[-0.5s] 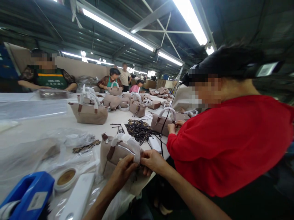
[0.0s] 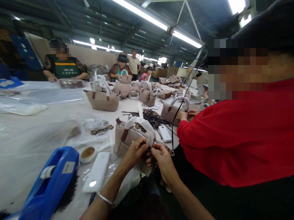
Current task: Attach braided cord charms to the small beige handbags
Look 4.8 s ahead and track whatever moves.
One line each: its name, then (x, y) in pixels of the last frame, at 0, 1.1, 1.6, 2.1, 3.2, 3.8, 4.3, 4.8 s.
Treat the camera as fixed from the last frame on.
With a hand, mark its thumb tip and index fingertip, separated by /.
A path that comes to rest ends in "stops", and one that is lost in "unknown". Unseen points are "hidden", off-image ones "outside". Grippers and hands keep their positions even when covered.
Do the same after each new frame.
small beige handbag: (133, 141) (140, 142) (140, 146) (141, 141) (139, 136) stops
braided cord leopard flower charm: (152, 158) (149, 165) (141, 162) (143, 153) (139, 147) stops
crumpled clear plastic film: hidden hidden hidden hidden (117, 146) (120, 164) (118, 162) (118, 159)
left hand: (148, 145)/(150, 145) (146, 159)/(147, 158) (146, 163)/(146, 165) (146, 155)/(147, 153) (119, 144)/(113, 140) (120, 153)/(117, 152) (116, 146)/(117, 145) (115, 146)/(115, 146)
right hand: (151, 147)/(152, 148) (150, 165)/(152, 168) (158, 182)/(158, 183) (155, 162)/(158, 162) (143, 180)/(143, 179) (118, 173)/(122, 177) (119, 171)/(123, 175) (123, 168)/(122, 166)

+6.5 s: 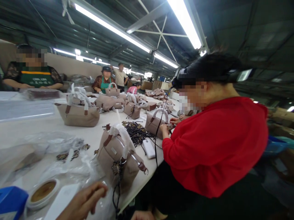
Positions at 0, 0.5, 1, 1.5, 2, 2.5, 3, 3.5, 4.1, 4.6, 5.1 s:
braided cord leopard flower charm: (118, 170) (118, 170) (118, 170) (118, 172) (119, 171) (122, 173) (122, 176) (120, 175) (120, 178) (122, 175) (122, 176)
left hand: (106, 191)/(102, 192) (133, 209)/outside (131, 212)/outside (113, 178)/(115, 174) (122, 170)/(120, 163) (120, 169)/(120, 167) (122, 170)/(121, 169) (120, 163)/(121, 169) (120, 166)/(119, 172) (120, 171)/(119, 170) (120, 170)/(119, 169)
right hand: (167, 142)/(168, 150) (136, 214)/(134, 216) (138, 190)/(136, 192) (133, 180)/(131, 179) (124, 175)/(122, 178) (129, 171)/(125, 168) (129, 170)/(124, 168) (128, 167)/(123, 165) stops

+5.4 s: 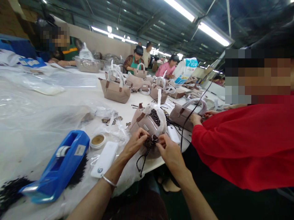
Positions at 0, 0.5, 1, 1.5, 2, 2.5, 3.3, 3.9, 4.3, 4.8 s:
braided cord leopard flower charm: (150, 144) (152, 144) (154, 144) (152, 147) (153, 146) (154, 144) (161, 148) (158, 142) (155, 143) (154, 143)
left hand: (148, 136)/(147, 137) (148, 136)/(151, 138) (154, 137)/(152, 132) (154, 136)/(151, 135) (154, 139)/(156, 140) (152, 132)/(156, 134) (161, 144)/(164, 146) (158, 143)/(159, 143) (155, 139)/(153, 141) (154, 140)/(153, 142)
right hand: (159, 144)/(157, 140) (157, 139)/(157, 139) (159, 138)/(160, 136) (156, 138)/(154, 138) (158, 138)/(157, 139) (160, 136)/(156, 135) (164, 140)/(164, 142) (172, 138)/(172, 140) (159, 143)/(157, 143) (156, 143)/(154, 144)

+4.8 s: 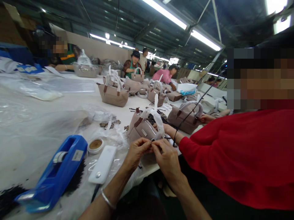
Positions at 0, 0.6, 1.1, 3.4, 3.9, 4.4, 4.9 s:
small beige handbag: (144, 131) (144, 131) (144, 131) (147, 92) (156, 94) (158, 97) (158, 97)
braided cord leopard flower charm: (151, 145) (152, 143) (152, 145) (145, 95) hidden hidden hidden
right hand: (154, 145)/(152, 146) (155, 145)/(153, 144) (156, 147)/(154, 151) (149, 92)/(151, 94) (159, 97)/(161, 93) (167, 116)/(167, 114) (162, 140)/(161, 134)

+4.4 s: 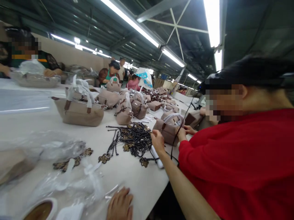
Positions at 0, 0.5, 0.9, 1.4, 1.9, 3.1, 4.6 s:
braided cord leopard flower charm: (144, 162) (144, 162) (143, 161) (142, 163) (143, 162) (136, 167) (136, 164)
left hand: (128, 204)/(132, 197) (127, 206)/(133, 199) (127, 206)/(134, 200) (131, 189)/(134, 184) (134, 166)/(137, 160) (135, 159)/(137, 163) (135, 160)/(136, 156)
right hand: (153, 134)/(152, 131) (150, 166)/(148, 158) (146, 164)/(144, 163) (143, 167)/(142, 166) (144, 164)/(145, 157) (137, 161)/(138, 164) (137, 166)/(137, 171)

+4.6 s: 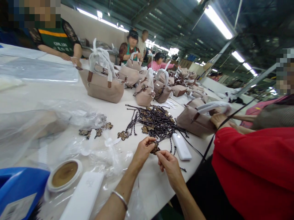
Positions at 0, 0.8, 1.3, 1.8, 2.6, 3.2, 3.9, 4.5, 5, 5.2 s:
braided cord leopard flower charm: (155, 148) (156, 155) (153, 151) (153, 152) (155, 155) (154, 154) (154, 158) (155, 159) stops
left hand: (155, 145)/(156, 140) (160, 145)/(157, 150) (155, 141)/(153, 144) (157, 145)/(157, 144) (159, 146)/(156, 148) (157, 148)/(155, 149) (156, 152)/(155, 153) stops
right hand: (157, 152)/(157, 156) (173, 145)/(177, 152) (172, 165)/(175, 172) unknown

